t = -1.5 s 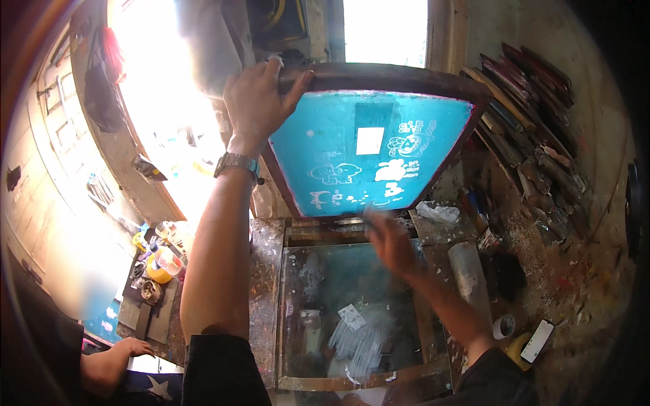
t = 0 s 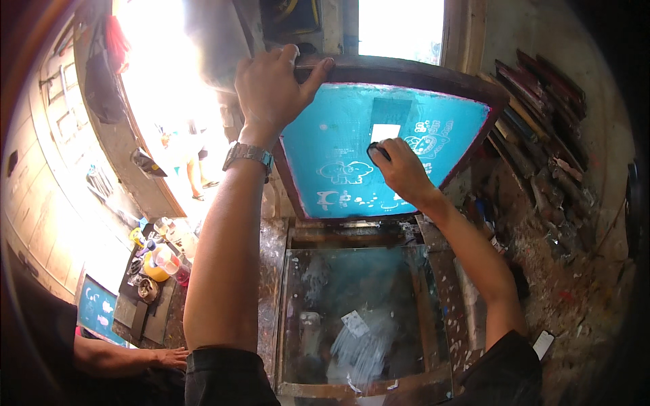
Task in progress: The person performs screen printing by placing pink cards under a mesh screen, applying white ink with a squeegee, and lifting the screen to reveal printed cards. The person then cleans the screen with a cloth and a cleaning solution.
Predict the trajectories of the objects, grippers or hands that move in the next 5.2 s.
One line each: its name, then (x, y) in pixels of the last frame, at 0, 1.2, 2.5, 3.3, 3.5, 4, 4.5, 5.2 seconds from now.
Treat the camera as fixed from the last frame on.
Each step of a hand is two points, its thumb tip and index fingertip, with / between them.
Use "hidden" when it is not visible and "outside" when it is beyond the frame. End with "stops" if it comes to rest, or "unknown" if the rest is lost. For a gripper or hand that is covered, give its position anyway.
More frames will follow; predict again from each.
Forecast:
red-framed blue mesh printing screen: (378, 147) (374, 316) (366, 313) (366, 313) (366, 313) (366, 313) (384, 249) (377, 191)
small dark wadded rag: (377, 151) (486, 337) (295, 331) (236, 241) stops
black cloth with a trailing strip: (517, 280) (517, 280) (517, 280) (517, 280) (501, 280) (494, 279) (436, 341) (353, 310)
left hand: (328, 64)/(293, 56) (310, 392)/(305, 388) (321, 393)/(313, 385) (307, 394)/(289, 384) (303, 389)/(290, 381) (301, 389)/(294, 384) (289, 281)/(246, 250) (291, 174)/(266, 133)
right hand: (376, 152)/(374, 145) (471, 343)/(475, 328) (296, 334)/(285, 330) (474, 247)/(482, 240) (493, 279)/(506, 268) (485, 274)/(492, 274) (436, 336)/(439, 322) (332, 304)/(335, 286)

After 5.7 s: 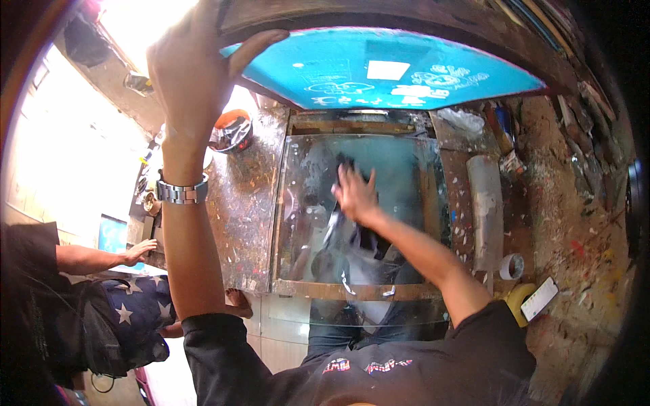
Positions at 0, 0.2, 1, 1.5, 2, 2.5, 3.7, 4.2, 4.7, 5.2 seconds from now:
red-framed blue mesh printing screen: (378, 71) (380, 73) (380, 77) (380, 98) (369, 206) stops
black cloth with a trailing strip: (354, 203) (348, 212) (376, 191) (351, 211) (393, 287) (367, 218) (290, 283) (283, 303) (314, 327) (364, 243)
left hand: (271, 38)/(238, 21) (261, 41)/(236, 31) (282, 57)/(228, 26) (277, 106)/(217, 66) (313, 294)/(306, 284) (320, 301)/(301, 278) (290, 284)/(298, 286) (288, 295)/(274, 284) (299, 326)/(310, 310) (331, 292)/(318, 272)
right hand: (333, 189)/(342, 166) (329, 197)/(338, 172) (366, 195)/(364, 181) (334, 220)/(332, 197) (394, 294)/(397, 286) (353, 210)/(350, 188) (303, 288)/(284, 282) (291, 314)/(286, 289) (324, 347)/(300, 323) (363, 212)/(373, 190)

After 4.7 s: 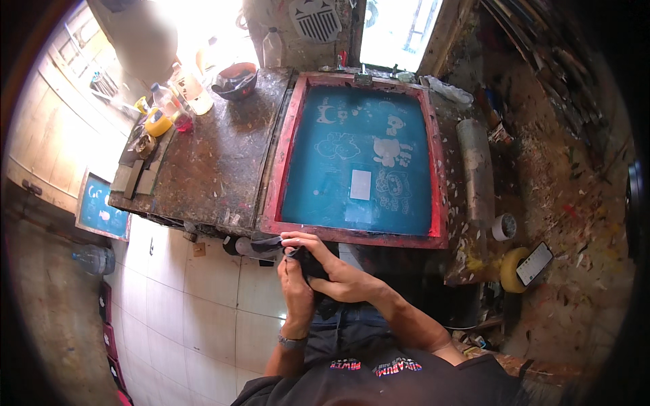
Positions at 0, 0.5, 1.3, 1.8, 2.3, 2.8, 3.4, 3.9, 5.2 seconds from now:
black cloth with a trailing strip: (300, 259) (361, 174) (359, 212) (372, 179) (291, 229) (386, 146) (389, 202) (387, 154) (387, 202)
left hand: (283, 257)/(295, 244) (320, 227)/(309, 201) (275, 205)/(272, 195) (275, 200)/(270, 193) (284, 216)/(288, 215) (336, 240)/(306, 196) (336, 246)/(307, 206) stops
right hand: (310, 283)/(286, 243) (357, 150)/(366, 134) (372, 225)/(377, 220) (368, 179)/(376, 179) (301, 226)/(292, 214) (378, 153)/(387, 149) (380, 189)/(386, 190) (385, 155)/(388, 158) (378, 190)/(385, 193)

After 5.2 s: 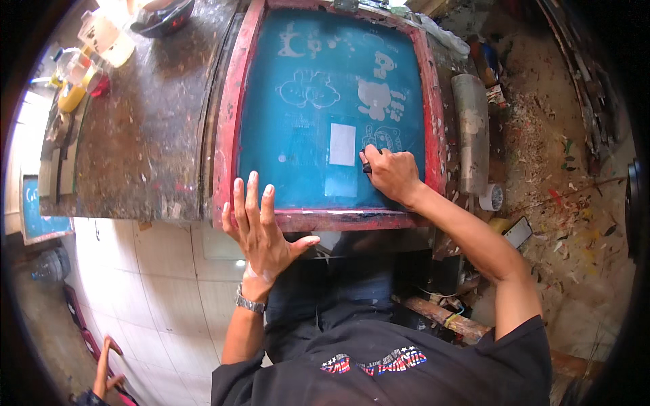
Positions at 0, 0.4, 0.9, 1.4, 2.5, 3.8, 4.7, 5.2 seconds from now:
red-framed blue mesh printing screen: (335, 110) (335, 110) (335, 110) (335, 110) (335, 110) outside (337, 103) (337, 103)
black cloth with a trailing strip: (370, 160) (364, 117) (358, 116) (374, 111) (330, 159) (322, 92) (372, 59) (360, 89)
left hand: (319, 237)/(270, 187) (318, 240)/(270, 189) (316, 235)/(266, 188) (303, 224)/(279, 185) (295, 222)/(270, 183) unknown
right hand: (358, 146)/(366, 149) (356, 119)/(364, 124) (353, 118)/(363, 123) (371, 118)/(376, 108) (312, 174)/(311, 166) (290, 106)/(301, 76) (358, 79)/(365, 63) (366, 99)/(355, 87)

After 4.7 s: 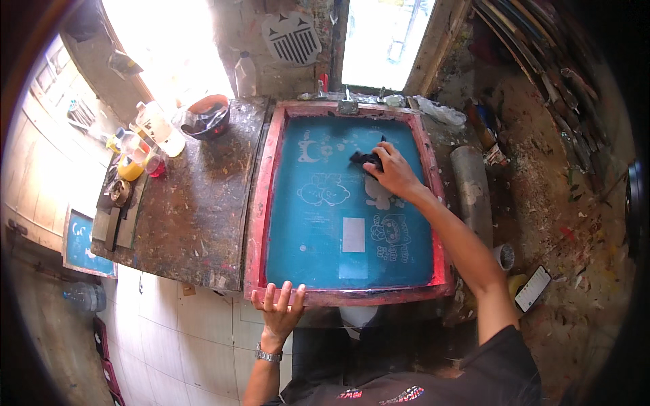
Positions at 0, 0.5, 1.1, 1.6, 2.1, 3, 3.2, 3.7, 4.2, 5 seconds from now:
black cloth with a trailing strip: (370, 159) (368, 184) (384, 181) (377, 184) (369, 198) (357, 183) (358, 181) (354, 146) (360, 185) (354, 181)
left hand: (309, 300)/(301, 288) (309, 301)/(305, 293) (302, 295)/(300, 283) (321, 303)/(298, 275) (321, 300)/(299, 272) (317, 301)/(300, 276) (318, 300)/(300, 276) (321, 298)/(302, 271) (320, 300)/(300, 274) (322, 302)/(296, 274)
right hand: (360, 179)/(366, 164) (374, 192)/(364, 183) (372, 185)/(373, 184) (376, 191)/(378, 190) (363, 205)/(360, 191) (359, 205)/(344, 187) (360, 200)/(343, 184) (357, 165)/(346, 153) (357, 198)/(342, 182) (352, 199)/(341, 184)

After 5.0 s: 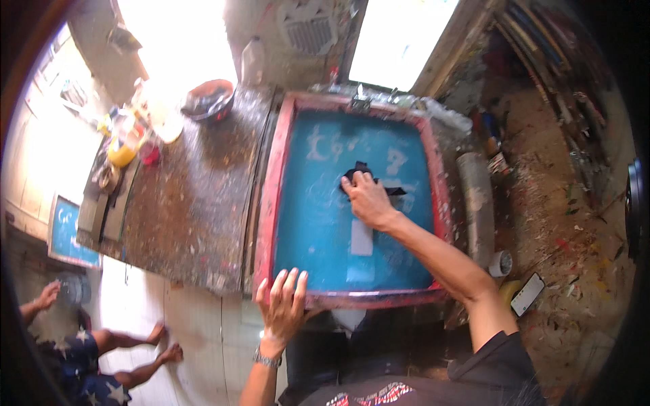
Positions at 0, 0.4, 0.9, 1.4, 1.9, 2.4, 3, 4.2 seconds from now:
black cloth with a trailing strip: (362, 180) (363, 205) (362, 213) (356, 189) (359, 166) (355, 183) (356, 178) (334, 174)
right hand: (359, 197)/(347, 182) (355, 211)/(343, 197) (355, 221)/(342, 207) (350, 213)/(339, 196) (356, 162)/(353, 154) (350, 194)/(340, 177) (349, 182)/(350, 179) (350, 185)/(341, 176)

